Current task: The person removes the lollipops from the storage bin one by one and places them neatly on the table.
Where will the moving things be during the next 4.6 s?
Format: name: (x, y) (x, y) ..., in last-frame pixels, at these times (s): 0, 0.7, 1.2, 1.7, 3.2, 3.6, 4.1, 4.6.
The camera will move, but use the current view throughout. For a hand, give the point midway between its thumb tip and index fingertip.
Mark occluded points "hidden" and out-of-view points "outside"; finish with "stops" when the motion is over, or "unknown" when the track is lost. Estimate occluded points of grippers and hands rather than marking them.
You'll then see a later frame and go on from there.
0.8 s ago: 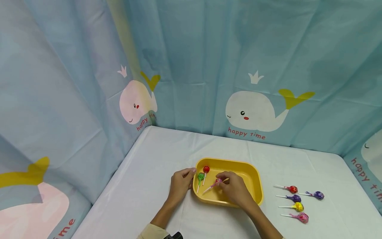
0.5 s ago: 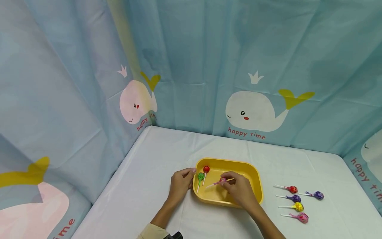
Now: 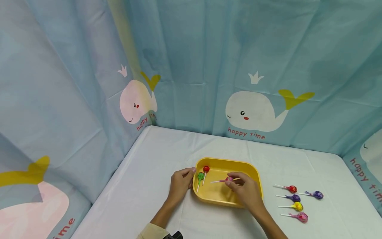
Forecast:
pink lollipop: (226, 180) (238, 180) (251, 181) (265, 184) (303, 195) (311, 198) (318, 203) (320, 205)
right hand: (223, 180) (236, 178) (249, 179) (264, 181) (306, 193) (314, 197) (322, 204) (324, 206)

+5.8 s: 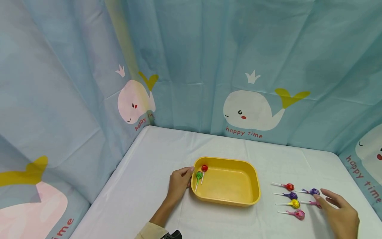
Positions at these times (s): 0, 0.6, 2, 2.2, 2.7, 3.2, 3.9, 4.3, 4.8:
right hand: (321, 195) (296, 183) (245, 171) (240, 170) (229, 169) (219, 169) (209, 168) (203, 168) (201, 168)

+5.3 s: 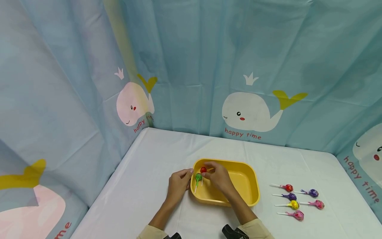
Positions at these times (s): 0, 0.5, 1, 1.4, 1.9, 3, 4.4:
red lollipop: (204, 171) (204, 173) (205, 176) (207, 177) (212, 179) (232, 180) (268, 191)
right hand: (199, 171) (198, 174) (199, 178) (201, 179) (207, 180) (229, 180) (268, 189)

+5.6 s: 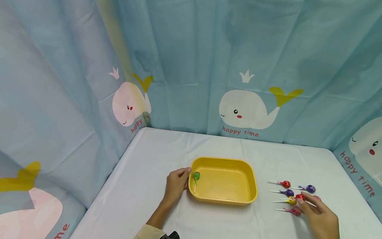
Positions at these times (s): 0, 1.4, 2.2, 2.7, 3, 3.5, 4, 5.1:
red lollipop: (297, 199) (320, 209) stops
right hand: (299, 197) (326, 213) (326, 212) (322, 202) (311, 196) (295, 186) (275, 183) (244, 175)

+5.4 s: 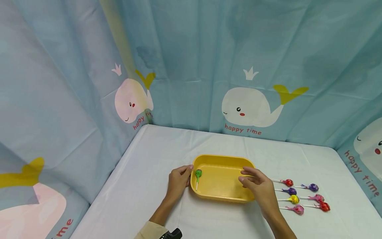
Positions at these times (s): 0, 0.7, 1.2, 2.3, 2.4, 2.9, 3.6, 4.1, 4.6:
green lollipop: (198, 176) (198, 176) (198, 176) (198, 176) (198, 176) (198, 175) (199, 178) (203, 181) (212, 179)
right hand: (239, 172) (221, 171) (211, 169) (194, 170) (194, 170) (192, 171) (193, 177) (198, 179) (208, 178)

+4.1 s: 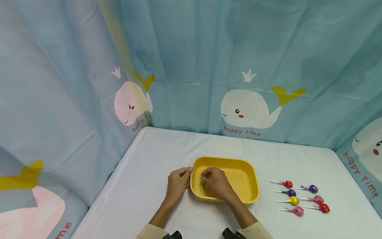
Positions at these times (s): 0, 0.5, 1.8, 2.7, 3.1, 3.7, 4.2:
green lollipop: (202, 183) (211, 181) (234, 180) (257, 184) (271, 188) (290, 198) (304, 206)
right hand: (198, 181) (208, 180) (233, 179) (257, 182) (272, 187) (292, 197) (307, 204)

